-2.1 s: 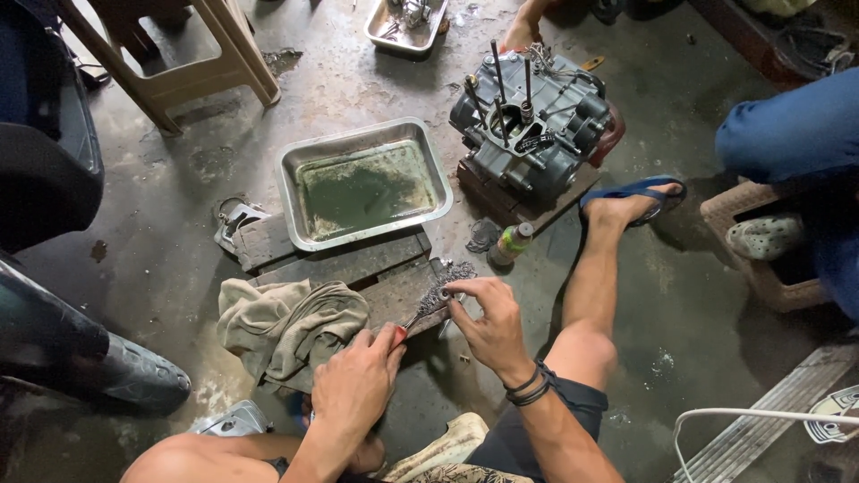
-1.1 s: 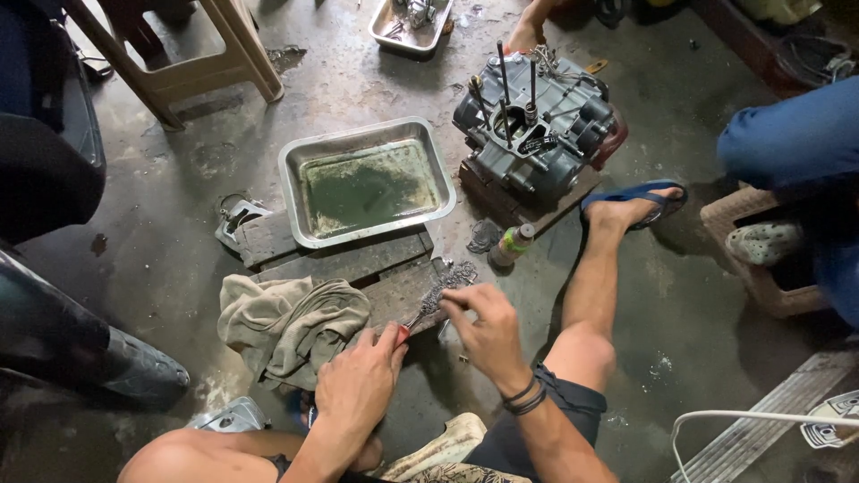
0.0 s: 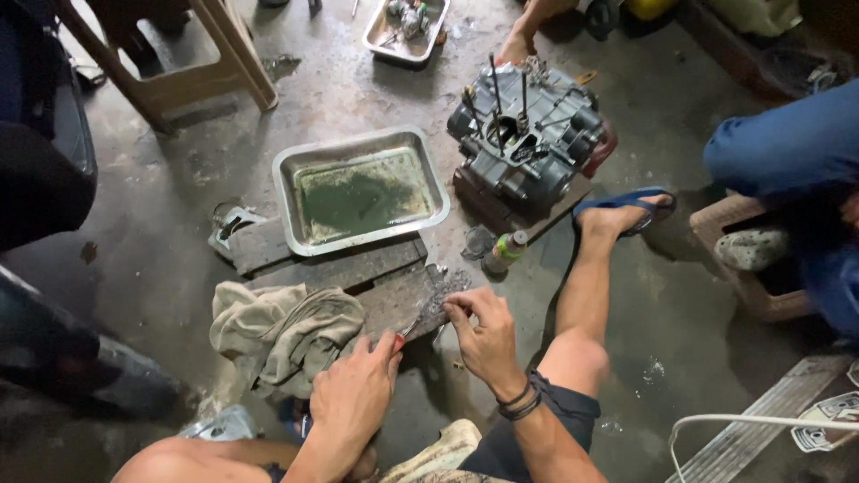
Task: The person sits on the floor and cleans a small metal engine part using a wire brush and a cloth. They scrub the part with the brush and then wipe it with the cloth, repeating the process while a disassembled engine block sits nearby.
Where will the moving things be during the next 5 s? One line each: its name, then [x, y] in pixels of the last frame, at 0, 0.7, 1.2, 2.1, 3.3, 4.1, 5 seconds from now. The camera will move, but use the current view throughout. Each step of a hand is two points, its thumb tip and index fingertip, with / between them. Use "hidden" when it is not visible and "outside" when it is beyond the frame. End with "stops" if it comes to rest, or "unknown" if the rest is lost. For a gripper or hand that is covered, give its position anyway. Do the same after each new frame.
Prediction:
small cylindrical metal engine part: [446, 303] [456, 284] [456, 303] [421, 308] [449, 290] [452, 289] [456, 292]
right hand: [449, 306]/[447, 305] [460, 292]/[456, 284] [465, 303]/[465, 307] [423, 317]/[425, 307] [450, 296]/[454, 293] [454, 296]/[458, 290] [457, 292]/[461, 289]

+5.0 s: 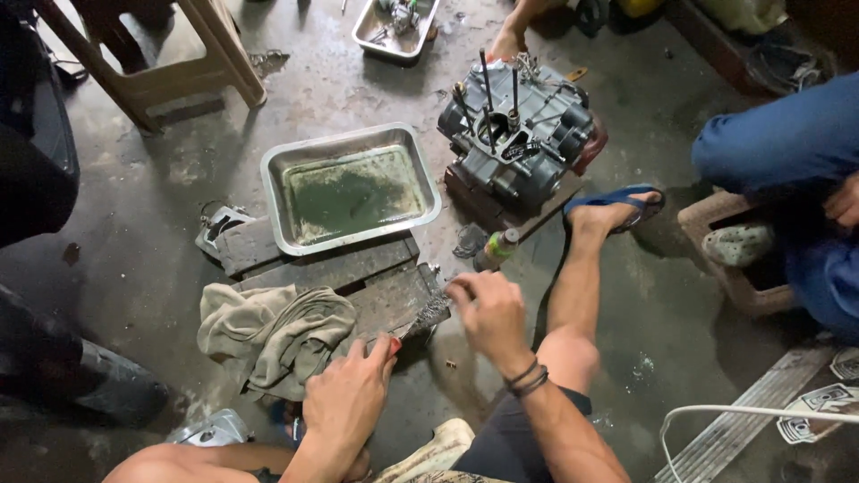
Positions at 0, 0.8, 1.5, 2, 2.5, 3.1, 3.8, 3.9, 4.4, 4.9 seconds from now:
wire brush with red handle: [417, 322] [419, 320] [454, 325] [466, 313] [462, 310] [416, 282] [416, 289] [415, 287] [417, 293] [421, 293]
small cylindrical metal engine part: [447, 290] [467, 289] [509, 349] hidden hidden [495, 312] [497, 304] [481, 294] [485, 289] [490, 284]
left hand: [395, 360]/[381, 337] [395, 360]/[381, 343] [423, 362]/[412, 345] [434, 343]/[422, 329] [431, 341]/[424, 323] [395, 315]/[382, 309] [393, 322]/[381, 321] [392, 324]/[381, 323] [394, 330]/[381, 324] [399, 331]/[379, 329]
right hand: [448, 289]/[452, 286] [473, 288]/[470, 286] [509, 362]/[512, 360] [532, 423]/[532, 428] [606, 204]/[624, 192] [498, 313]/[495, 310] [508, 305]/[492, 293] [494, 299]/[478, 296] [475, 345]/[475, 338] [494, 286]/[494, 282]

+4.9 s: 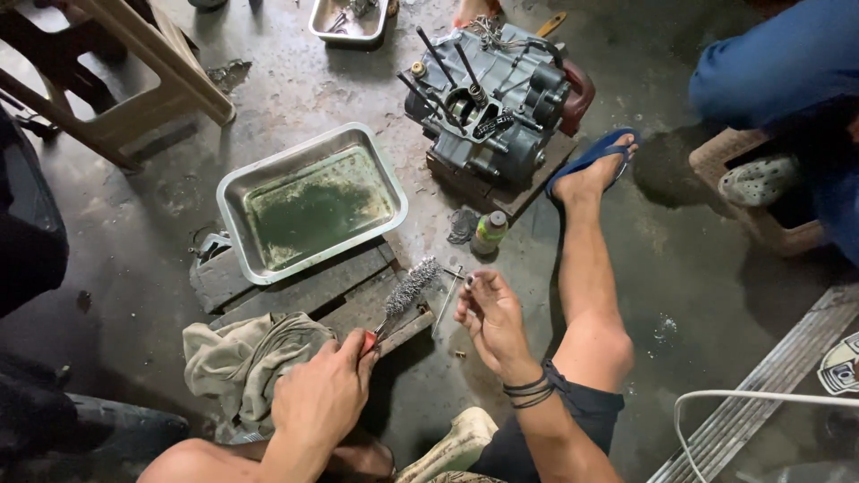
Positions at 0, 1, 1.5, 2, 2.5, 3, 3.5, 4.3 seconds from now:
small cylindrical metal engine part: [468, 282] [468, 342] [400, 280] [403, 284] [398, 295] [408, 285] [405, 294] [438, 255]
right hand: [473, 283]/[473, 279] [474, 345]/[466, 343] [402, 288]/[398, 275] [406, 293]/[402, 280] [400, 297]/[404, 290] [410, 285]/[409, 281] [414, 291]/[412, 283] [435, 269]/[434, 265]

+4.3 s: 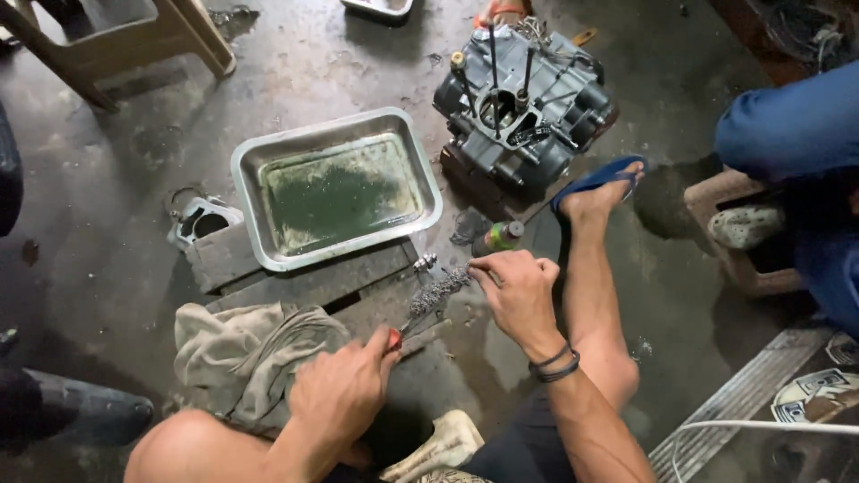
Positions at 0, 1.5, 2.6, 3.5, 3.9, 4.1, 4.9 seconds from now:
small cylindrical metal engine part: [470, 268] [472, 273] [429, 304] [434, 304] [435, 304] [445, 298] [466, 279]
right hand: [465, 283]/[463, 278] [470, 285]/[466, 280] [440, 308]/[439, 305] [450, 306]/[441, 300] [446, 308]/[438, 300] [457, 297]/[448, 292] [467, 287]/[464, 279]

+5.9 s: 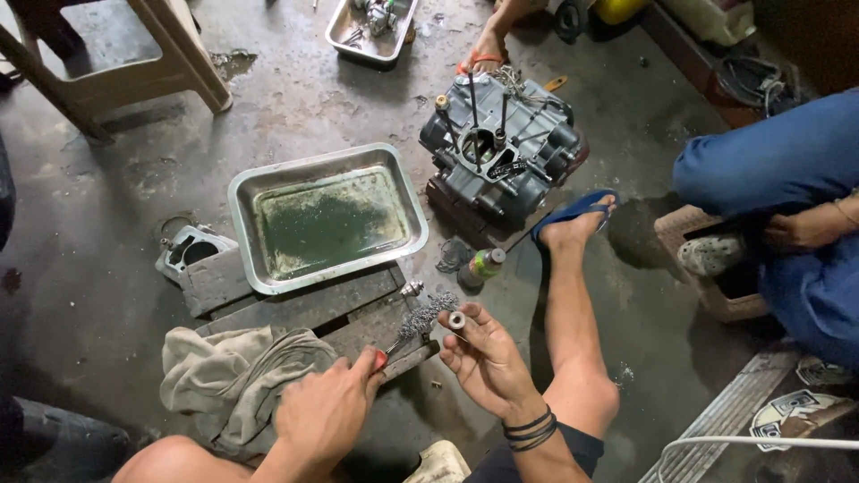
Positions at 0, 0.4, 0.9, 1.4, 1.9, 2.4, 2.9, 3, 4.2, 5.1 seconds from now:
small cylindrical metal engine part: [456, 321] [463, 318] [410, 331] [417, 322] [415, 330] [457, 287] [431, 309] [452, 297] [453, 300] [471, 303]
right hand: [466, 326]/[463, 311] [472, 318]/[464, 305] [413, 339]/[411, 327] [420, 332]/[417, 321] [427, 332]/[422, 321] [459, 308]/[447, 302] [440, 319]/[432, 315] [458, 301]/[452, 295] [455, 315]/[447, 306] [475, 310]/[470, 305]

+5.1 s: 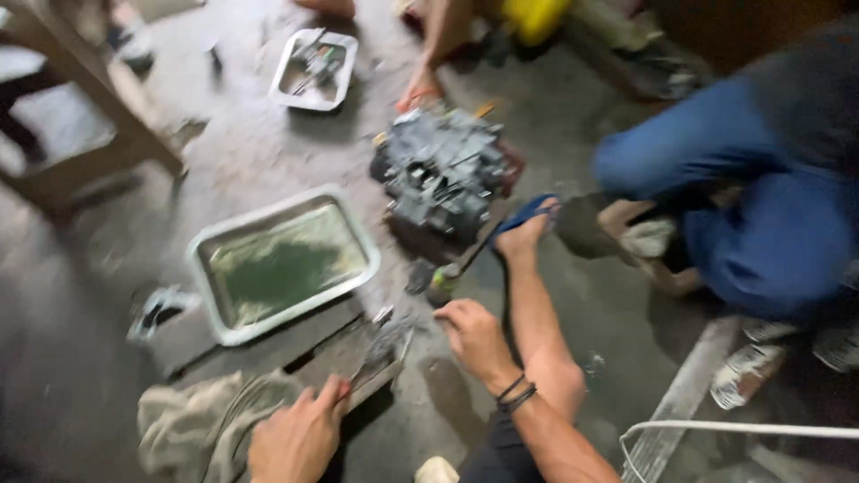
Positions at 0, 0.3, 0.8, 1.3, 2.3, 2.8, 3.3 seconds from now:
wire brush with red handle: [370, 358] [364, 341] [378, 345] [360, 355] [352, 360] [355, 359] [359, 359]
small cylindrical metal engine part: [436, 317] [454, 316] [466, 322] [414, 319] [362, 344] [367, 340] [387, 319]
left hand: [352, 400]/[338, 387] [340, 379]/[328, 368] [356, 385]/[338, 373] [337, 406]/[320, 399] [337, 402]/[324, 388] stops
right hand: [441, 322]/[436, 318] [456, 319]/[455, 316] [469, 326]/[465, 321] [421, 323]/[413, 314] [365, 349]/[365, 339] [370, 343]/[368, 336] [385, 321]/[385, 317]

